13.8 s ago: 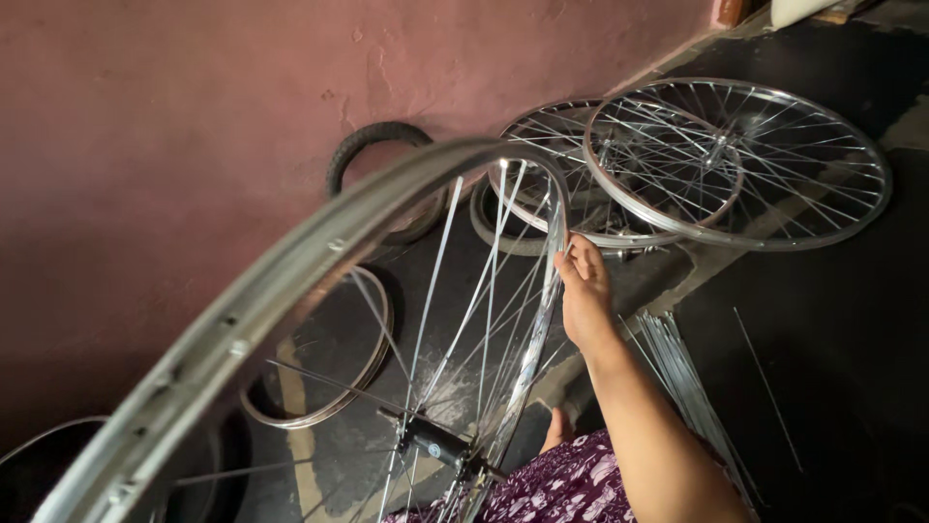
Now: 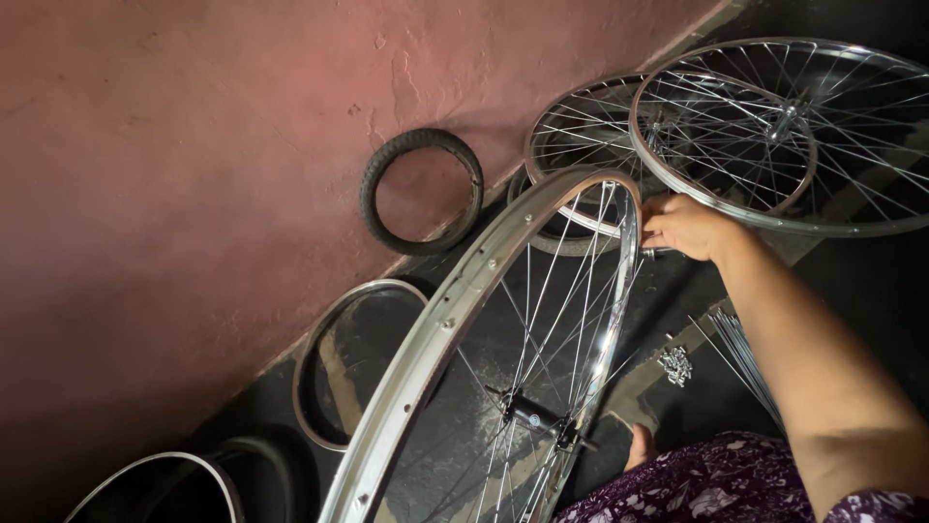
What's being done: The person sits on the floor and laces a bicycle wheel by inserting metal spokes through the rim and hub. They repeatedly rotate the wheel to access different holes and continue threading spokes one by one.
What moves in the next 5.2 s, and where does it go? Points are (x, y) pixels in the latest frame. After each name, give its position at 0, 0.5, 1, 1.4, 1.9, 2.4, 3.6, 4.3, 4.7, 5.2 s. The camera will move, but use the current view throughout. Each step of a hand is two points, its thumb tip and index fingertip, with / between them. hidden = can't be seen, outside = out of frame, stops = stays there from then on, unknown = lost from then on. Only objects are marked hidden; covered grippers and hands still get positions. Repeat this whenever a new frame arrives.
partly laced silver bicycle wheel with black hub: (520, 410) (521, 406) (491, 397) (443, 409) (444, 414) (437, 380) (443, 331) (446, 355) (437, 366) (443, 359)
right hand: (640, 224)/(629, 221) (631, 234)/(630, 226) (609, 268)/(616, 255) (559, 441)/(549, 418) (577, 459)/(558, 449) (572, 456)/(551, 438) (566, 490)/(555, 474) outside/(610, 515) (616, 507)/(619, 498) outside/(641, 517)

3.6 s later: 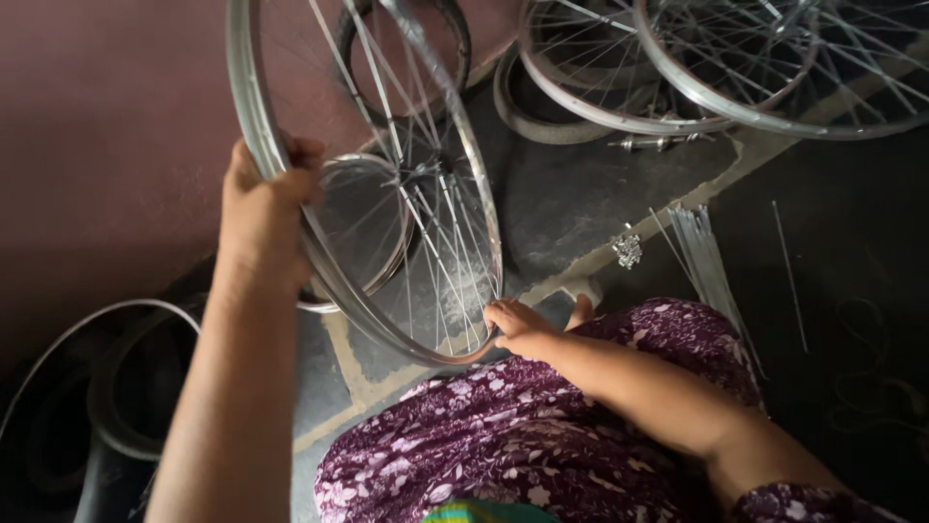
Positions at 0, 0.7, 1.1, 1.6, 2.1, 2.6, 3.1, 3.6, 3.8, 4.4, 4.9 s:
partly laced silver bicycle wheel with black hub: (399, 177) (398, 193) (389, 202) (395, 197) (398, 194) (395, 190) (388, 192) (387, 195) (388, 195) (393, 199) (396, 206)
left hand: (313, 187)/(290, 144) (270, 13)/(264, 15) (235, 22)/(231, 21) (226, 14)/(232, 24) (233, 11)/(240, 17) (241, 10)/(243, 11) (242, 9)/(250, 13) outside/(257, 2) outside/(262, 2) (257, 3)/(263, 1) (295, 24)/(291, 30)
right hand: (501, 340)/(494, 326) (532, 355)/(530, 348) (534, 340)/(538, 334) (537, 349)/(551, 343) (532, 342)/(555, 346) (527, 345)/(553, 360) (523, 353)/(522, 331) (519, 352)/(517, 347) (518, 347)/(513, 346) (514, 352)/(515, 342) (499, 352)/(500, 352)

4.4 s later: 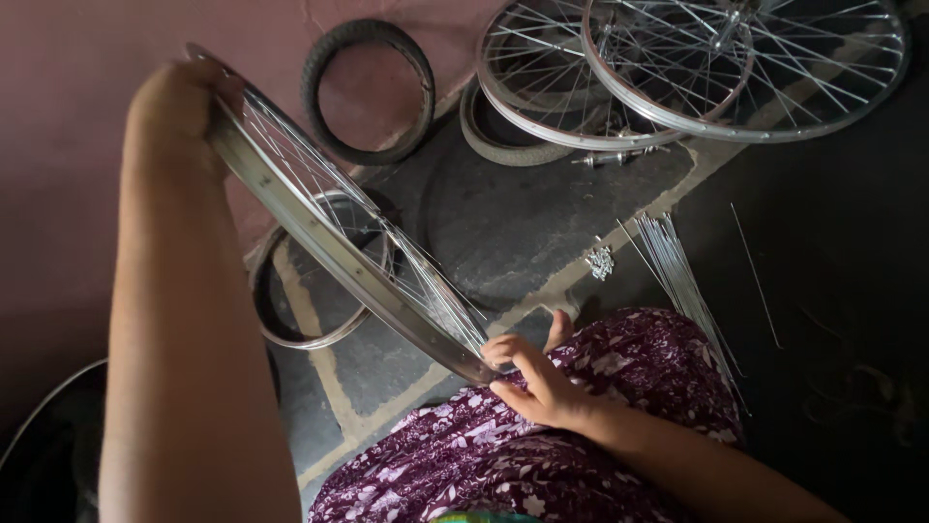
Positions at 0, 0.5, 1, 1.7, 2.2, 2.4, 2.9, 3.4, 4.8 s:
partly laced silver bicycle wheel with black hub: (356, 232) (357, 240) (348, 252) (339, 224) (339, 224) (341, 226) (324, 253) (313, 242) (337, 232)
left hand: (213, 62)/(218, 61) (249, 79)/(245, 85) (234, 94)/(227, 99) (178, 49)/(185, 49) (179, 61)/(184, 62) (181, 68)/(181, 68) (141, 125)/(137, 117) (132, 116)/(136, 112) (147, 101)/(156, 102)
right hand: (487, 371)/(487, 361) (470, 372)/(471, 373) (477, 390)/(469, 372) (485, 362)/(488, 354) (485, 346)/(489, 346) (487, 362)/(489, 354) (479, 368)/(472, 358) (478, 337)/(475, 333) (477, 332)/(475, 334)

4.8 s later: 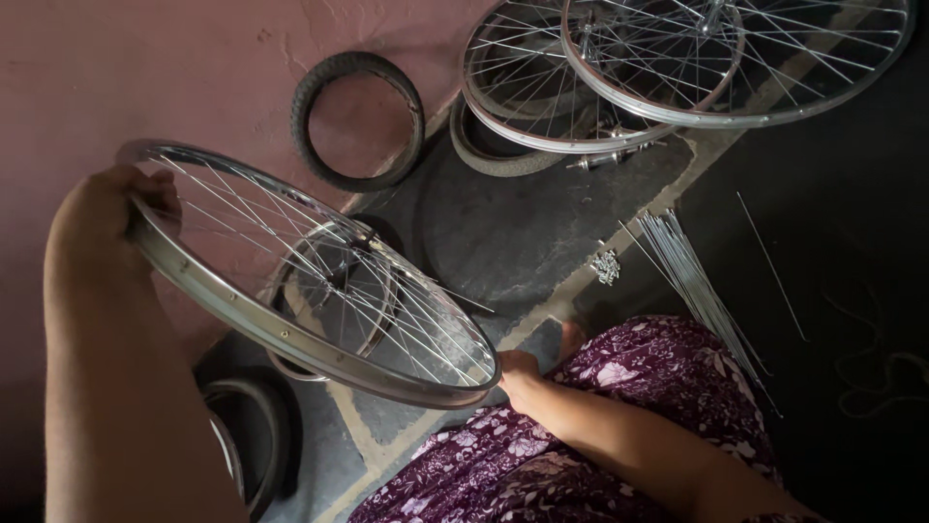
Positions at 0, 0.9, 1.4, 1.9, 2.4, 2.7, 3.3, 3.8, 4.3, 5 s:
partly laced silver bicycle wheel with black hub: (334, 273) (330, 352) (321, 383) (375, 347) (371, 349) (371, 344) (354, 341) (354, 339) (294, 386) (301, 378)
left hand: (135, 175)/(143, 174) (263, 332)/(249, 301) (343, 415)/(309, 375) (374, 433)/(334, 388) (370, 452)/(332, 401) (371, 446)/(336, 388) (373, 451)/(337, 396) (417, 442)/(362, 391) (408, 437)/(359, 396) (395, 391)/(397, 380)
right hand: (487, 353)/(485, 355) (471, 389)/(461, 382) (439, 284)/(439, 294) (405, 266)/(414, 287) (402, 273)/(410, 290) (402, 272)/(409, 288) (392, 280)/(399, 297) (384, 289)/(387, 301) (342, 458)/(312, 435) (340, 447)/(318, 439)

